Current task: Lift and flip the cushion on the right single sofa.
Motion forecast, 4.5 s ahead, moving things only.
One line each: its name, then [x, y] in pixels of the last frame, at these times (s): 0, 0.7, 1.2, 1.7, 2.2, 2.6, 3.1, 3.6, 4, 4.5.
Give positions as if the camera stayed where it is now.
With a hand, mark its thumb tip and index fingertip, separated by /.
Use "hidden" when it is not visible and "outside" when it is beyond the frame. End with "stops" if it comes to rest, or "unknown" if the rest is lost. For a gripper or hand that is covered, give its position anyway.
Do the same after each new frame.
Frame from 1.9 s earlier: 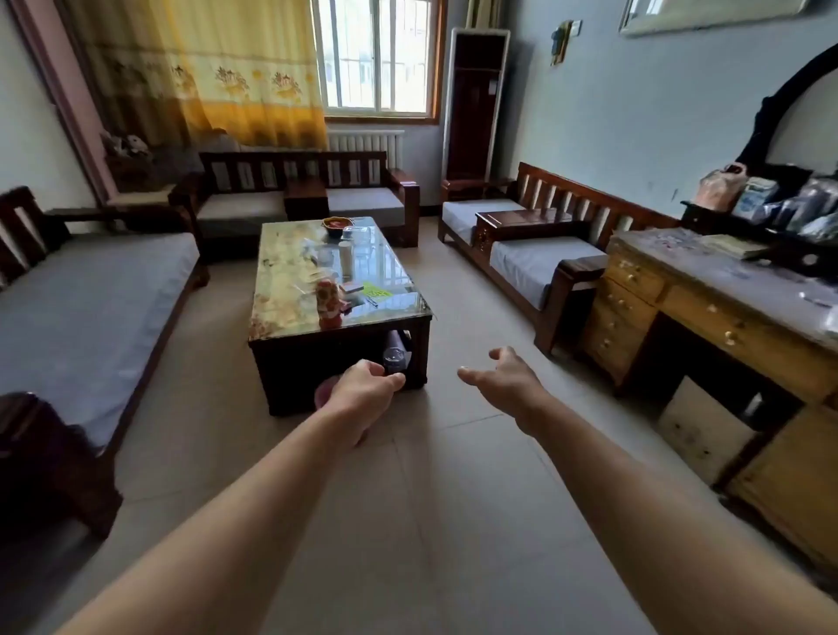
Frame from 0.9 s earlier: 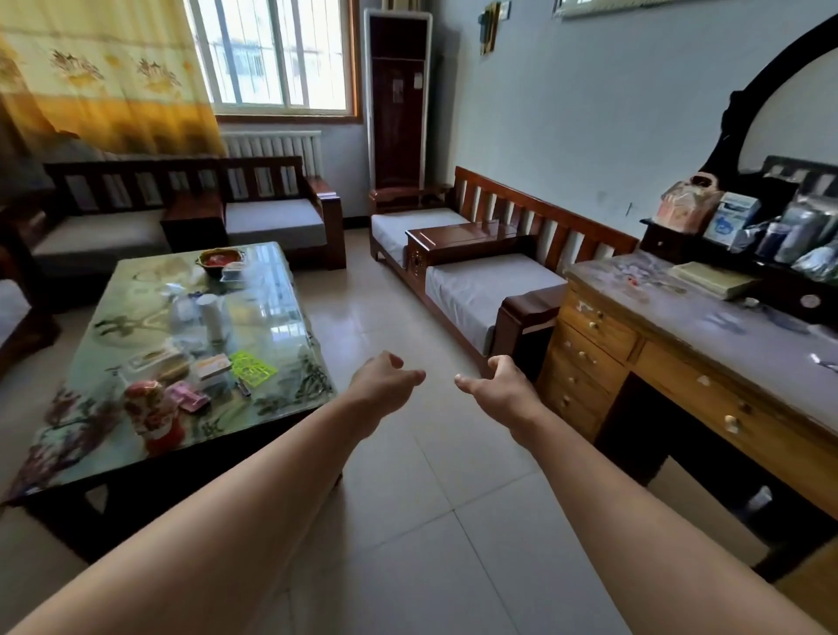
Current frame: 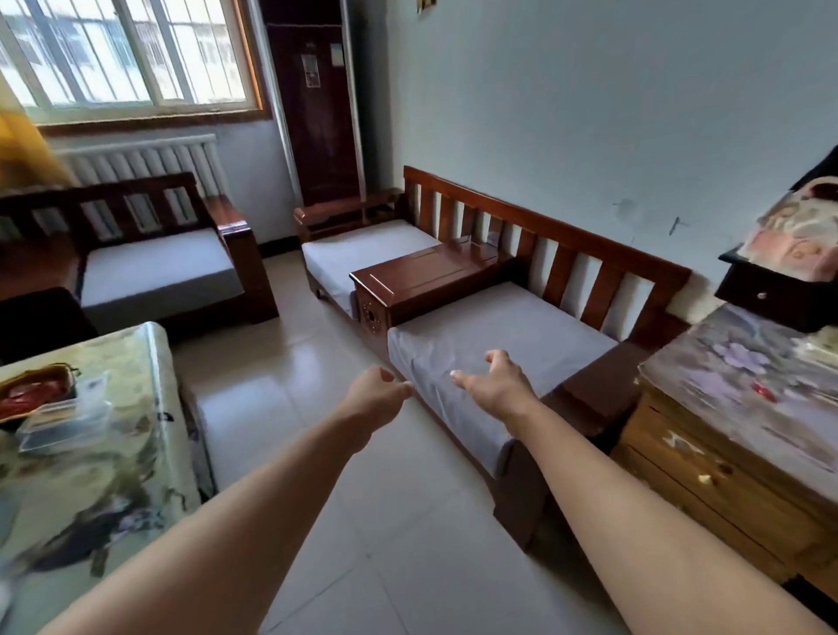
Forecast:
gray fabric seat cushion: [500, 348] [500, 348] [500, 348] [500, 348] [500, 348] [499, 348] [501, 348] [500, 357] [492, 371] [502, 379]
left hand: [412, 383]/[400, 390] [414, 271]/[410, 270] [439, 303]/[439, 299] [428, 359]/[443, 345] [419, 379]/[447, 365] [427, 372]/[432, 370] [418, 372]/[422, 370] [411, 373]/[415, 379] [394, 382]/[399, 388] [399, 376]/[413, 371]
right hand: [451, 369]/[486, 351] [441, 269]/[466, 271] [452, 311]/[477, 315] [436, 366]/[460, 360] [440, 397]/[455, 373] [446, 381]/[446, 380] [438, 385]/[435, 383] [426, 397]/[423, 392] [409, 402]/[408, 398] [408, 391]/[416, 382]

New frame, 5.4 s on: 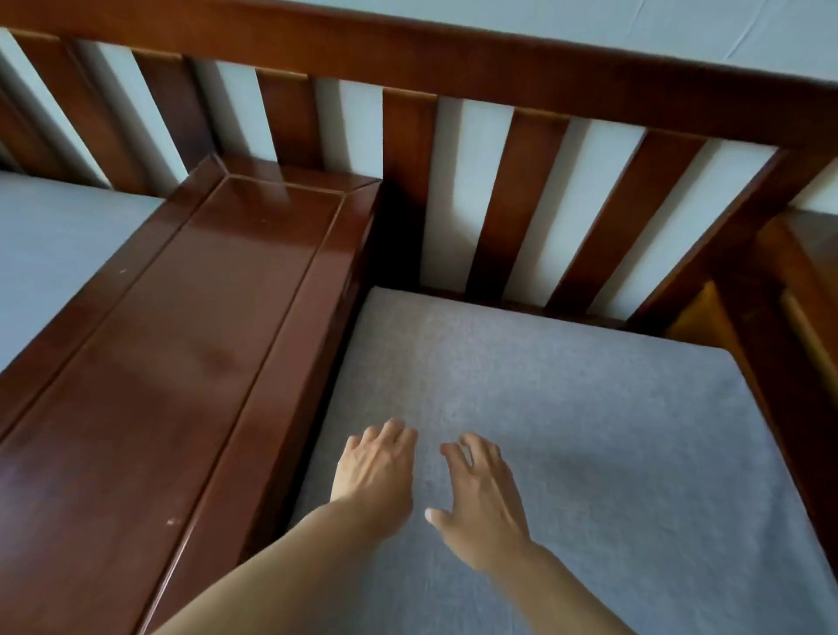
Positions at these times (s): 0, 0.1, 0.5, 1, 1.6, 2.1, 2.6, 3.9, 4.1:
left hand: [405, 463]/[417, 421] [395, 417]/[404, 373] [410, 350]/[400, 323] [554, 330]/[544, 295] [676, 431]/[668, 393] [623, 463]/[607, 412] [378, 583]/[358, 524] outside outside
right hand: [417, 494]/[434, 431] [419, 424]/[436, 373] [429, 362]/[440, 328] [606, 318]/[614, 297] [713, 438]/[718, 409] [702, 449]/[718, 412] [404, 527]/[418, 474] outside outside

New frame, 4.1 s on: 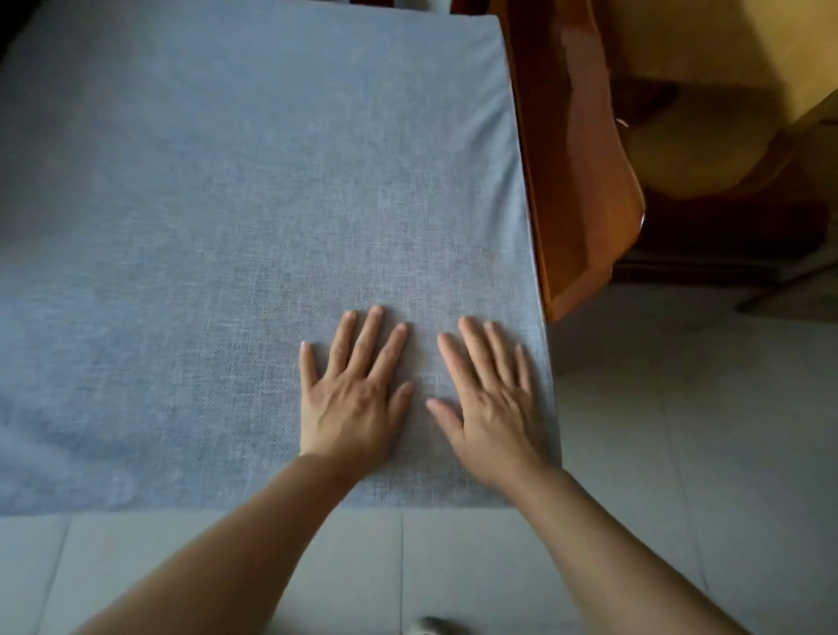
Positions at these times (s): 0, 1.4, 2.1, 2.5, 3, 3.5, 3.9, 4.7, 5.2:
gray fabric seat cushion: [249, 209] [248, 216] [256, 275] stops
left hand: [408, 393]/[399, 341] [161, 537]/[193, 526] [238, 578]/[242, 497] [327, 511]/[322, 429] [348, 453]/[329, 354] [470, 463]/[399, 418] [519, 495]/[448, 470] [520, 484]/[463, 493] [540, 476]/[542, 490]
right hand: [432, 404]/[446, 345] [302, 524]/[281, 521] [320, 617]/[289, 513] [404, 510]/[347, 430] [411, 440]/[344, 360] [457, 433]/[395, 378] [505, 456]/[445, 426] [512, 457]/[467, 440] [540, 455]/[527, 439]

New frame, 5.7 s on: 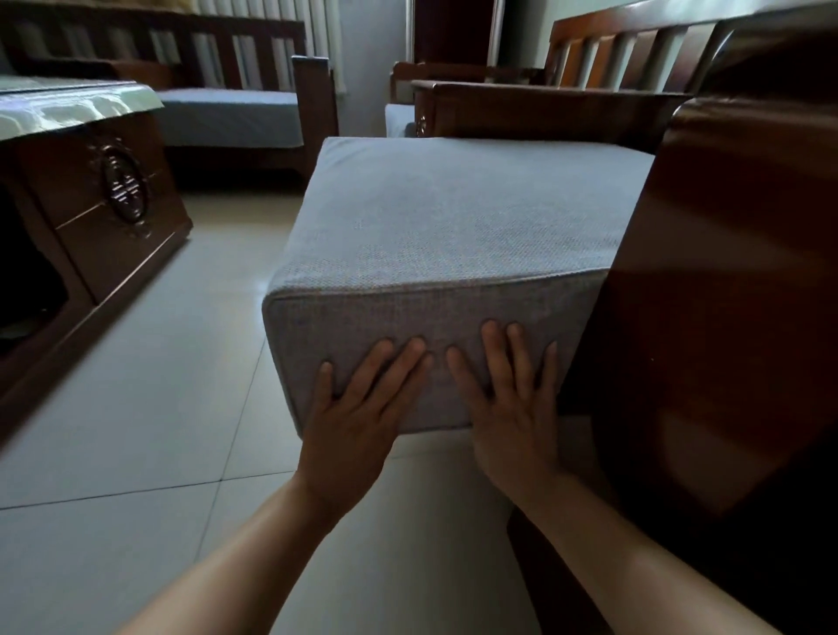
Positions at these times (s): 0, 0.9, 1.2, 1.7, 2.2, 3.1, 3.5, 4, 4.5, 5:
gray fabric seat cushion: [484, 216] [499, 191] [508, 185] [508, 196] [488, 182] [569, 53] [599, 3] outside outside outside
left hand: [380, 415]/[423, 352] [386, 280]/[418, 147] [412, 246]/[420, 113] [390, 256]/[432, 119] [416, 250]/[431, 119] outside outside outside outside outside
right hand: [463, 392]/[451, 340] [494, 252]/[478, 146] [479, 255]/[476, 124] [494, 262]/[503, 171] [489, 208]/[517, 146] outside outside outside outside outside

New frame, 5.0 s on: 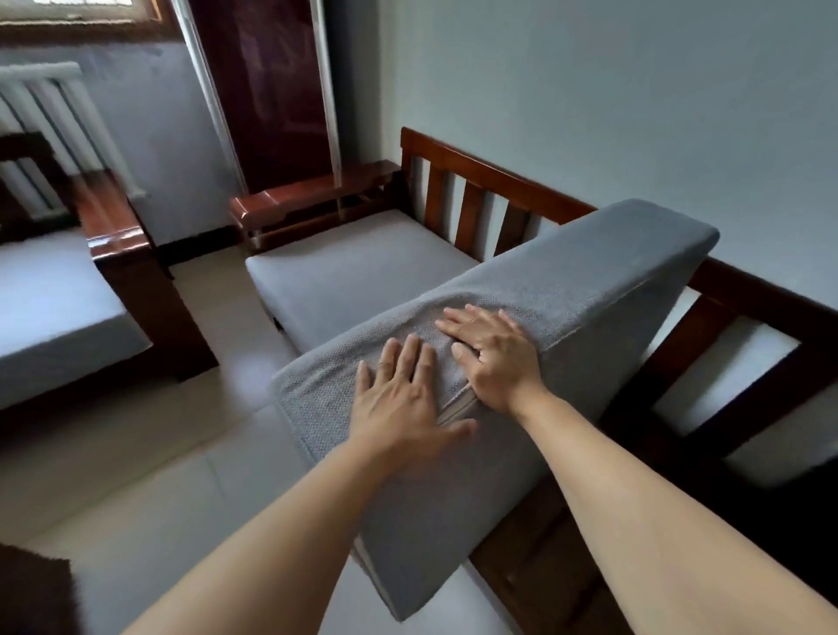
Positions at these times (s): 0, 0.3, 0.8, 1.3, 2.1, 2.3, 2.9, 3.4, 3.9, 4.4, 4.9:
gray fabric seat cushion: [524, 386] [527, 392] [527, 388] [546, 417] [557, 399] [562, 381] [588, 371] [563, 363] [546, 356] [550, 398] [555, 396]
left hand: [474, 411]/[428, 332] [451, 388]/[444, 334] [417, 369]/[433, 323] [407, 367]/[429, 321] [449, 362]/[462, 313] [487, 330]/[494, 288] [535, 291]/[535, 261] [503, 269]/[504, 246] [447, 255]/[442, 247] [432, 290]/[429, 286] [438, 293]/[436, 289]
right hand: [453, 341]/[432, 316] [458, 340]/[447, 312] [461, 336]/[467, 311] [401, 404]/[450, 377] [434, 388]/[491, 384] [482, 358]/[534, 341] [522, 322]/[598, 311] [496, 293]/[571, 280] [438, 263]/[494, 245] [425, 300]/[461, 275] [434, 299]/[468, 273]

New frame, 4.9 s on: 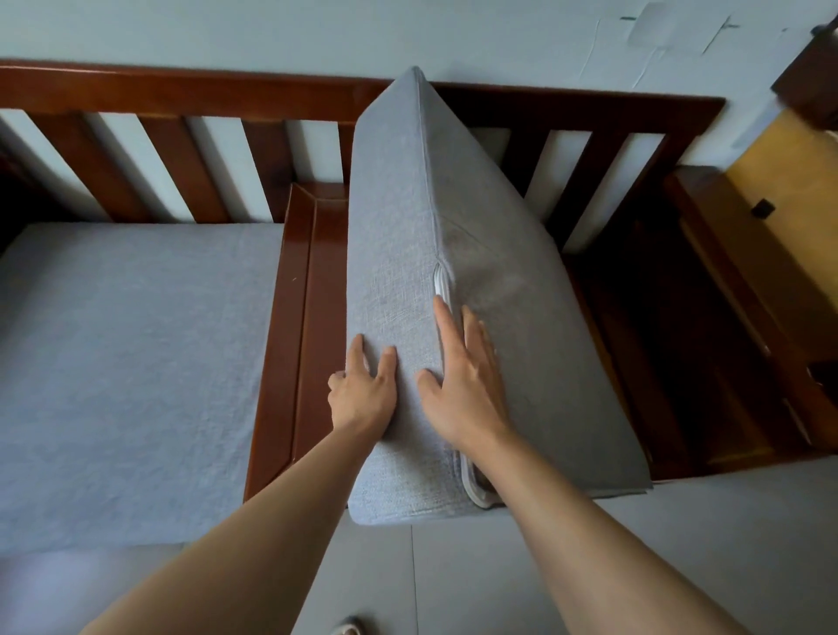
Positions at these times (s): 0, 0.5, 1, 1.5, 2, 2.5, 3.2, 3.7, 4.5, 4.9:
gray fabric seat cushion: [471, 308] [465, 309] [427, 312] stops
left hand: [391, 343]/[357, 331] [529, 438]/[512, 370] [549, 491]/[576, 410] [553, 476]/[575, 393] [569, 406]/[555, 352] [524, 281]/[516, 245] [506, 125]/[504, 89] [527, 141]/[527, 106] [542, 241]/[535, 223] [560, 273]/[550, 259]
right hand: [423, 365]/[438, 292] [562, 472]/[528, 401] [578, 489]/[605, 424] [572, 475]/[585, 404] [555, 411]/[549, 361] [517, 300]/[517, 265] [519, 140]/[529, 113] [545, 146]/[554, 136] [538, 247]/[536, 243] [560, 280]/[563, 272]

